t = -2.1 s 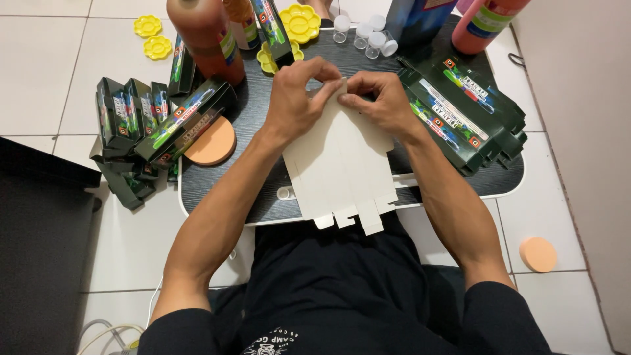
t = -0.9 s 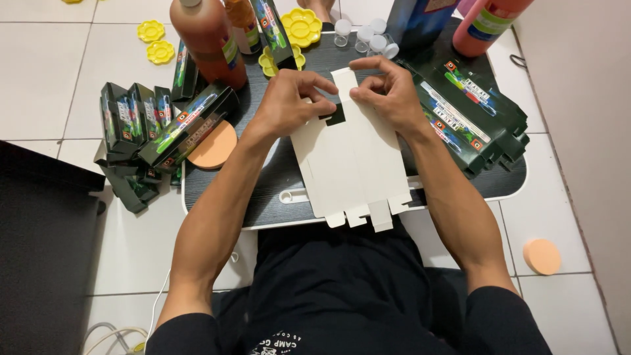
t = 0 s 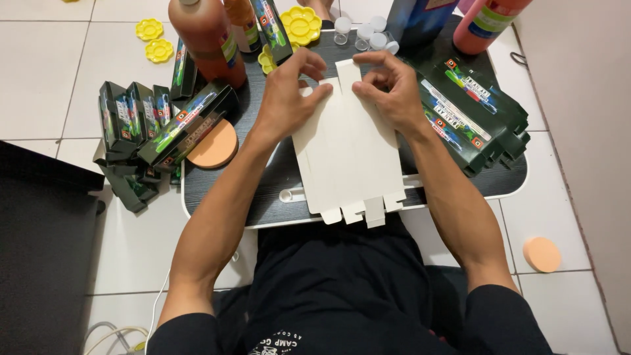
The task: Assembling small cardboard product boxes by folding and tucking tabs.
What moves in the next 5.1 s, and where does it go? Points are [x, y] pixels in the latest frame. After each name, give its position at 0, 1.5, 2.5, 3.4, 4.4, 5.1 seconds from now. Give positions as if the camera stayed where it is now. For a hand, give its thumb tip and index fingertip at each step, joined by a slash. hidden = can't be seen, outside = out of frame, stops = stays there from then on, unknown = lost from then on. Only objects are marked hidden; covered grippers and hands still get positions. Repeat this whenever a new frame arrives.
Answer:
dark green cardboard product box with white inside: [348, 150] [341, 154] [344, 147] [345, 141] [345, 139] [331, 122]
left hand: [331, 87]/[324, 71] [335, 104]/[329, 109] [320, 95]/[317, 60] [320, 88]/[320, 87] [321, 84]/[315, 98] [303, 70]/[304, 44]
right hand: [352, 84]/[355, 60] [348, 90]/[344, 83] [354, 84]/[350, 77] [360, 78]/[358, 70] [360, 75]/[359, 68] [352, 84]/[361, 48]

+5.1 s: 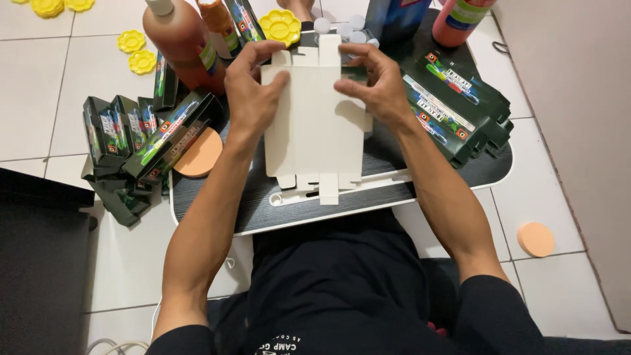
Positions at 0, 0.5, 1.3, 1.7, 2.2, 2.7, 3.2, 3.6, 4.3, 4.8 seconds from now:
dark green cardboard product box with white inside: [315, 123] [324, 119] [340, 134] [340, 136] [341, 129] [351, 129] [353, 129] [347, 133] [351, 134] [351, 140]
left hand: [284, 73]/[283, 47] [300, 60]/[306, 43] [333, 89]/[316, 50] [324, 91]/[327, 57] [338, 93]/[327, 58] [329, 91]/[321, 61] [330, 88]/[325, 64] [328, 89]/[322, 65] [331, 91]/[327, 67] [330, 85]/[327, 64]
right hand: [334, 84]/[340, 48] [355, 58]/[357, 60] [351, 66]/[347, 61] [348, 67]/[345, 61] [353, 69]/[345, 70] [349, 75]/[351, 79] [347, 78]/[349, 73] [343, 80]/[347, 84] [349, 76]/[348, 84] [339, 81]/[332, 74]

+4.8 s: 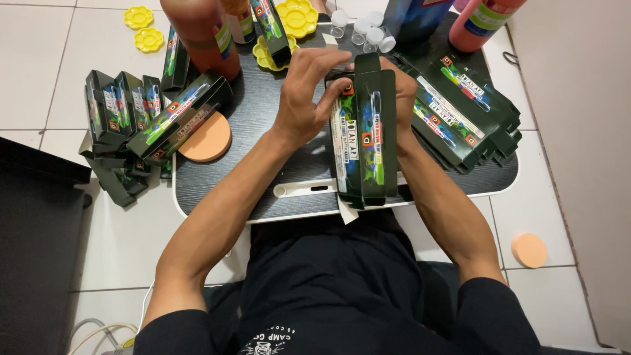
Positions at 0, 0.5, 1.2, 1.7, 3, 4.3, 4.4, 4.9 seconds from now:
dark green cardboard product box with white inside: [364, 136] [369, 127] [348, 71] [347, 49] [344, 29] [346, 38] stops
left hand: [348, 79]/[347, 57] [347, 76]/[344, 57] [312, 41]/[305, 25] [329, 64]/[316, 43] [338, 81]/[348, 69] [335, 66]/[324, 50] [336, 66]/[329, 50] [337, 79]/[327, 52]
right hand: [356, 75]/[349, 67] [365, 71]/[372, 80] [365, 94]/[368, 70] [366, 70]/[373, 68] [363, 68]/[361, 59] [336, 80]/[346, 77] [342, 76]/[342, 78] [339, 81]/[342, 79]

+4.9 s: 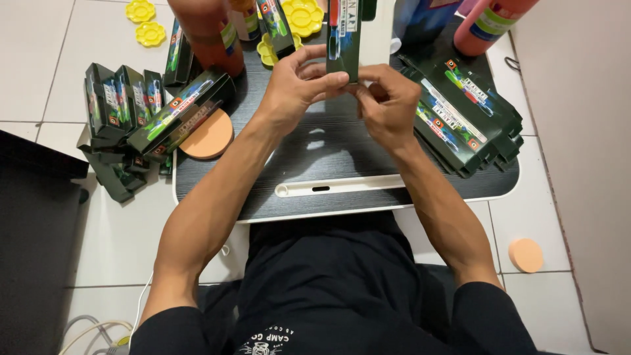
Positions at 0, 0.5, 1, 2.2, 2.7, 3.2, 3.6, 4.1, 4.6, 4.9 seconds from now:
dark green cardboard product box with white inside: [353, 37] [344, 42] [339, 47] [323, 62] [345, 56] [340, 60] [337, 64] [335, 66] [335, 72] [333, 71]
left hand: [344, 78]/[334, 51] [347, 76]/[341, 56] [334, 63]/[330, 52] [347, 62]/[322, 47] [301, 66]/[340, 12] [333, 85]/[326, 91] [336, 88]/[329, 90] [337, 87]/[330, 87] [337, 92]/[332, 91] [334, 93]/[330, 91]
right hand: [346, 80]/[349, 78] [342, 87]/[345, 92] [339, 93]/[343, 94] [358, 60]/[352, 41] [359, 80]/[363, 77] [344, 98]/[348, 96] [338, 91]/[342, 92] [336, 86]/[342, 92] [334, 97]/[334, 93] [336, 96]/[331, 96]

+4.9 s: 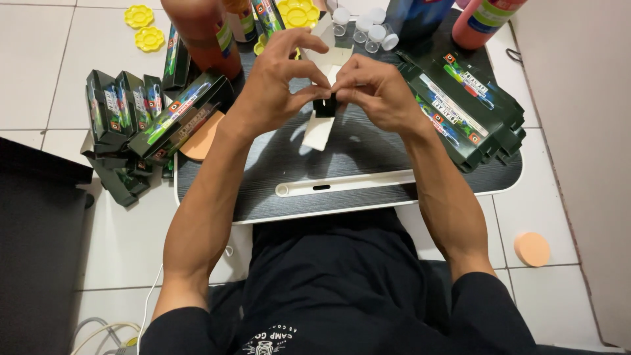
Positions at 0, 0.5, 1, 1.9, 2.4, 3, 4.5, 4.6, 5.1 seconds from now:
dark green cardboard product box with white inside: [329, 69] [331, 60] [341, 58] [360, 51] [367, 66] [365, 58] [362, 24] stops
left hand: [331, 91]/[327, 89] [337, 88]/[339, 90] [337, 93]/[351, 43] [342, 73]/[360, 52] [347, 81]/[359, 66] [357, 82]/[352, 70] [351, 77]/[353, 62] [350, 77]/[353, 62] [344, 72]/[349, 56]
right hand: [333, 93]/[329, 94] [332, 80]/[330, 82] [347, 69]/[339, 75] [374, 55]/[372, 55] [386, 35]/[396, 31] [384, 43]/[407, 25] [345, 73]/[358, 70] [345, 74]/[357, 72] [343, 69]/[360, 76]

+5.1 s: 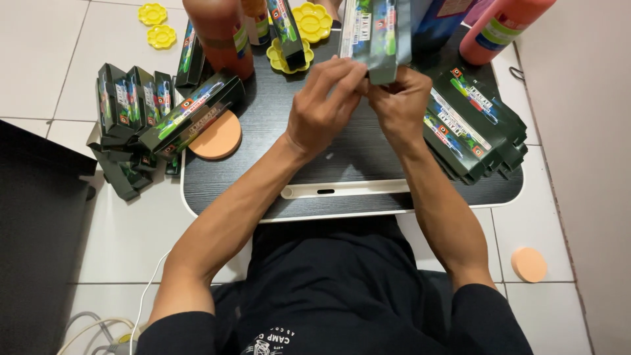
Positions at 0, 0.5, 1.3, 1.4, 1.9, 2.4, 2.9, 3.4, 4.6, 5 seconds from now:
dark green cardboard product box with white inside: [373, 35] [361, 51] [346, 79] [347, 77] [342, 78] [343, 83] [345, 83] [345, 89] stops
left hand: [357, 81]/[363, 67] [319, 51]/[307, 22] [296, 87]/[297, 65] [298, 84]/[298, 59] [302, 81]/[297, 79] [302, 68]/[294, 80] [313, 60]/[303, 75] [316, 85]/[309, 68] [315, 93]/[309, 73] [308, 93]/[306, 78]
right hand: [355, 79]/[370, 87] [416, 39]/[413, 39] [392, 77]/[397, 55] [389, 73]/[397, 62] [376, 74]/[382, 69] [384, 71]/[387, 74] [389, 61]/[390, 76] [382, 82]/[384, 71] [381, 97]/[378, 75] [381, 96]/[380, 80]

